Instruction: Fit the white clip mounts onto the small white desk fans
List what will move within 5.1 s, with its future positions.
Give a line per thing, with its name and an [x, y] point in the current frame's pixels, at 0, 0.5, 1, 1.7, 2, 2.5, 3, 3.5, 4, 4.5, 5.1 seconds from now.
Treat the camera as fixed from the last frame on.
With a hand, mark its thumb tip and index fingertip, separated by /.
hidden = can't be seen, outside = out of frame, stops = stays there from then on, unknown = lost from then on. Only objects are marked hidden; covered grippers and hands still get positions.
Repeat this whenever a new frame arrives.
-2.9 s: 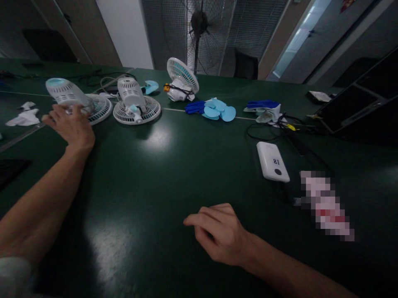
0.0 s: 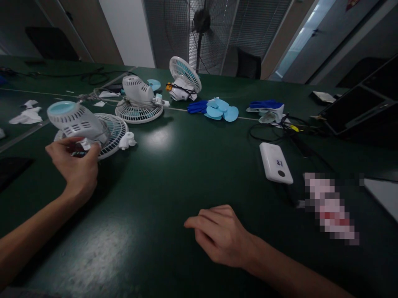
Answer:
white desk fan with blue cap: [88, 129] [141, 146] [203, 156] stops
white plastic clip mount: [127, 141] [173, 166] [195, 209] [184, 197] [172, 189] [179, 192] [174, 191] [185, 198] [178, 187] [179, 190] [185, 192]
screw with white knob: hidden hidden [209, 211] [198, 213] [202, 205] [203, 203] [204, 202] [205, 200] [209, 193] [210, 189] [210, 189]
left hand: [96, 143]/[81, 139] [134, 170]/[124, 163] [197, 184]/[197, 172] [180, 207]/[186, 188] [171, 196]/[170, 183] [178, 203]/[186, 196] [169, 207]/[189, 204] [179, 238]/[185, 248] [177, 212]/[184, 215] [174, 218]/[184, 217] [180, 219]/[190, 217]
right hand: [198, 225]/[187, 227] [204, 197]/[197, 178] [194, 215]/[190, 196] [201, 216]/[181, 201] [199, 210]/[190, 199] [200, 208]/[185, 205] [202, 211]/[184, 206] [204, 204]/[196, 195] [208, 197]/[200, 186] [214, 194]/[203, 187] [213, 191]/[204, 189]

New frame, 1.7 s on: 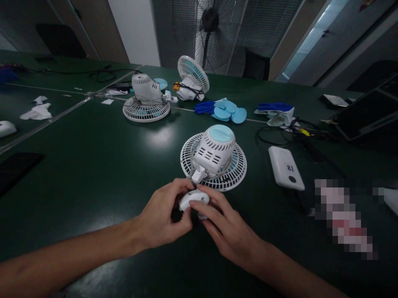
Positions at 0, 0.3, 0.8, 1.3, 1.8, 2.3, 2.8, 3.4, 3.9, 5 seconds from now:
white plastic clip mount: [193, 199] [182, 192] [189, 194] [185, 193] [194, 201] [187, 189] [188, 192] [193, 194] [195, 186] [200, 187]
screw with white knob: [203, 215] [207, 207] [208, 205] [209, 204] [210, 202] [214, 195] [216, 191] [216, 191] [214, 191] [223, 185]
left hand: [189, 210]/[196, 190] [181, 198]/[181, 185] [188, 206]/[198, 200] [179, 210]/[202, 208] [188, 242]/[195, 253] [186, 215]/[193, 218] [183, 221]/[194, 220] [188, 222]/[199, 220] [189, 214]/[200, 208] [196, 215]/[206, 212]
right hand: [210, 220]/[191, 204] [208, 214]/[200, 202] [209, 211]/[194, 208] [211, 215]/[193, 208] [214, 208]/[206, 198] [218, 201]/[210, 189] [225, 198]/[213, 191] [224, 195]/[215, 193] [223, 195]/[217, 192] [230, 189]/[229, 187]

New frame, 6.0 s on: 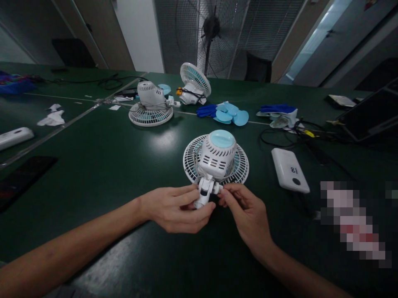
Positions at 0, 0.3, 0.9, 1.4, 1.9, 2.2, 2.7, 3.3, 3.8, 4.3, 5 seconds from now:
left hand: [199, 221]/[207, 217] [199, 219]/[208, 217] [203, 195]/[206, 181] [206, 198]/[210, 184] [206, 198]/[209, 186] [206, 197]/[209, 187] [207, 199]/[211, 189] [205, 197]/[209, 185] [204, 197]/[209, 185] [204, 195]/[206, 184] [203, 195]/[205, 186]
right hand: [222, 194]/[220, 194] [222, 195]/[220, 196] [222, 195]/[219, 195] [224, 191]/[221, 203] [222, 196]/[223, 188] [220, 200]/[221, 191] [222, 190]/[219, 205] [223, 200]/[222, 189] [223, 201]/[221, 194] [221, 199]/[219, 190] [221, 200]/[220, 190]

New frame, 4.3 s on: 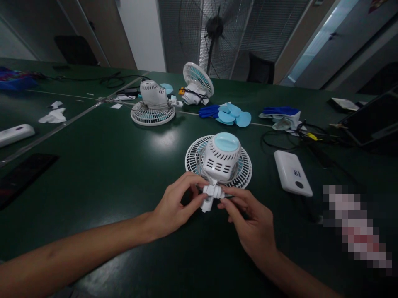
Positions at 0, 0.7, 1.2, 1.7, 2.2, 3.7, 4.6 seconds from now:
left hand: [206, 197]/[209, 186] [205, 197]/[208, 187] [204, 196]/[209, 187] [201, 201]/[220, 192] [203, 201]/[219, 192] [209, 201]/[219, 188] [211, 201]/[221, 188]
right hand: [223, 201]/[222, 192] [223, 202]/[223, 191] [223, 202]/[221, 191] [221, 198]/[219, 196] [222, 192]/[218, 207] [223, 200]/[221, 193] [222, 201]/[220, 191]

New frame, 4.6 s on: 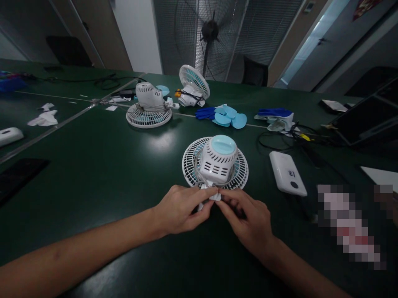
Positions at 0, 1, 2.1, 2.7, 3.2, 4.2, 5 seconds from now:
right hand: [219, 203]/[217, 193] [219, 193]/[222, 209] [221, 206]/[217, 198] [218, 207]/[217, 194] [218, 192]/[219, 210] [220, 206]/[217, 193] [221, 206]/[218, 197]

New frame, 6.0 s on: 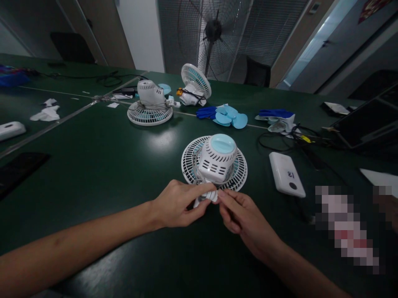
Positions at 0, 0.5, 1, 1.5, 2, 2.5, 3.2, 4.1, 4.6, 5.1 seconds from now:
right hand: [217, 191]/[216, 208] [220, 203]/[217, 193] [218, 201]/[212, 203] [223, 201]/[220, 193] [220, 201]/[217, 200] [218, 204]/[214, 203] [224, 201]/[218, 195] [219, 206]/[215, 204] [223, 202]/[218, 194] [209, 212]/[207, 213]

